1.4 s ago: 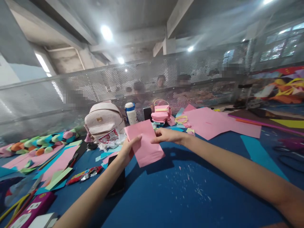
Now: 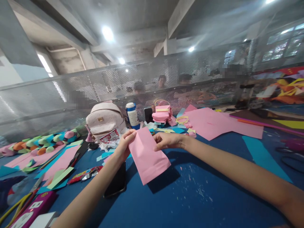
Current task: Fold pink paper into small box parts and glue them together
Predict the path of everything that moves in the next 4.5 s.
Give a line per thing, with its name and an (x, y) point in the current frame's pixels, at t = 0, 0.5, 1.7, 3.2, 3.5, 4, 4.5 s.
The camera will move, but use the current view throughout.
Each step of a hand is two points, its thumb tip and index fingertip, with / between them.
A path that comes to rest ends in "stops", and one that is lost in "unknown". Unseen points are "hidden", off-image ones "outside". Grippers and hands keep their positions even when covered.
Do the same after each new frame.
folded pink paper box: (148, 156) (146, 134) (148, 130) (151, 131) (148, 133) (156, 138) (151, 131)
left hand: (138, 132)/(137, 134) (142, 136)/(133, 122) (154, 148)/(138, 126) (146, 144)/(145, 130) (145, 141)/(146, 132) (148, 139)/(151, 138) (143, 137)/(146, 134)
right hand: (155, 154)/(151, 149) (147, 141)/(150, 138) (149, 137)/(146, 136) (147, 141)/(147, 140) (149, 145)/(153, 141) (152, 132)/(151, 134) (163, 113)/(166, 103)

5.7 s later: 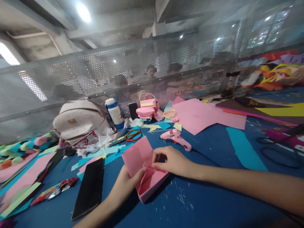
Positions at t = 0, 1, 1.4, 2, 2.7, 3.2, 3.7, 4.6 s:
folded pink paper box: (145, 168) (140, 169) (139, 170) (139, 170) (139, 171) (140, 170) (142, 171) (142, 168)
left hand: (146, 167)/(148, 162) (142, 165)/(138, 165) (140, 165)/(134, 168) (138, 165)/(135, 167) (140, 164)/(139, 159) (140, 167)/(138, 162) (143, 168)/(142, 162) (142, 165)/(138, 171)
right hand: (154, 166)/(155, 166) (148, 164)/(152, 161) (152, 166)/(156, 161) (152, 169)/(149, 163) (143, 154)/(149, 157) (146, 170)/(150, 164) (145, 170)/(144, 161) (141, 163)/(147, 159)

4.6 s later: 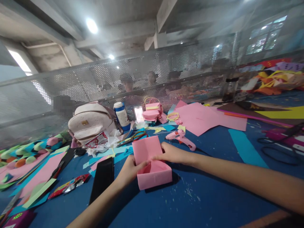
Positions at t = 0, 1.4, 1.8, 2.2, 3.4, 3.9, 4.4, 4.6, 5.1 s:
folded pink paper box: (152, 164) (149, 165) (141, 160) (141, 159) (137, 179) (135, 183) (147, 154) (147, 156) (150, 159)
left hand: (152, 161)/(147, 168) (151, 159)/(147, 162) (143, 154)/(140, 158) (145, 157)/(140, 160) (142, 172)/(143, 163) (143, 172)/(142, 164) (147, 162)/(146, 144) (148, 163)/(149, 150) (148, 167)/(151, 154)
right hand: (151, 159)/(156, 157) (151, 163)/(151, 157) (156, 159)/(157, 160) (152, 165)/(152, 163) (155, 175)/(143, 166) (146, 186)/(149, 183) (149, 160)/(152, 161) (147, 163)/(147, 163) (148, 163)/(148, 164)

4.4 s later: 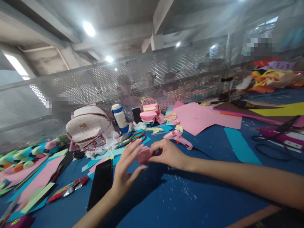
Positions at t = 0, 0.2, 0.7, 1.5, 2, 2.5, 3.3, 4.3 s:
folded pink paper box: (144, 155) (144, 157) (147, 160) (147, 160) (147, 161) (148, 160) (145, 168) (146, 175)
left hand: (144, 163)/(142, 145) (145, 163)/(146, 150) (145, 168)/(148, 155) (144, 166)/(146, 151) (142, 164)/(147, 152) (141, 163)/(148, 151) (146, 177)/(146, 159) (150, 171)/(149, 174)
right hand: (146, 161)/(148, 162) (144, 164)/(144, 163) (144, 164)/(144, 164) (145, 167)/(144, 165) (146, 164)/(146, 162) (145, 163)/(147, 160) (150, 167)/(150, 165) (148, 171)/(151, 166)

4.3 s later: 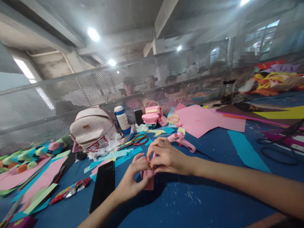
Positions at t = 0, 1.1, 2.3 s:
folded pink paper box: (149, 177) (150, 159) (149, 154)
left hand: (153, 173)/(152, 176) (134, 149)/(144, 145) (136, 154)/(144, 153)
right hand: (151, 173)/(154, 168) (157, 174)/(158, 177) (160, 162)/(159, 166)

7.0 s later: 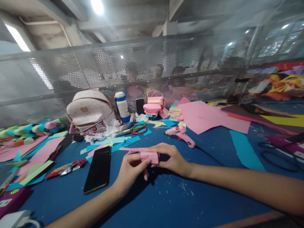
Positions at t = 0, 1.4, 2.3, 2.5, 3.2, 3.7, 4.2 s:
folded pink paper box: (147, 156) (150, 158) (147, 158) (149, 163) (155, 177) (158, 174) (150, 161)
left hand: (153, 158)/(153, 166) (142, 151)/(143, 156) (143, 155)/(145, 160) (147, 166)/(151, 170) (157, 189)/(156, 190) (158, 188)/(157, 192) (145, 157)/(147, 162)
right hand: (150, 166)/(146, 151) (152, 170)/(146, 151) (161, 153)/(147, 150) (154, 147)/(146, 147) (102, 163)/(102, 163) (113, 131)/(114, 143) (164, 166)/(149, 153)

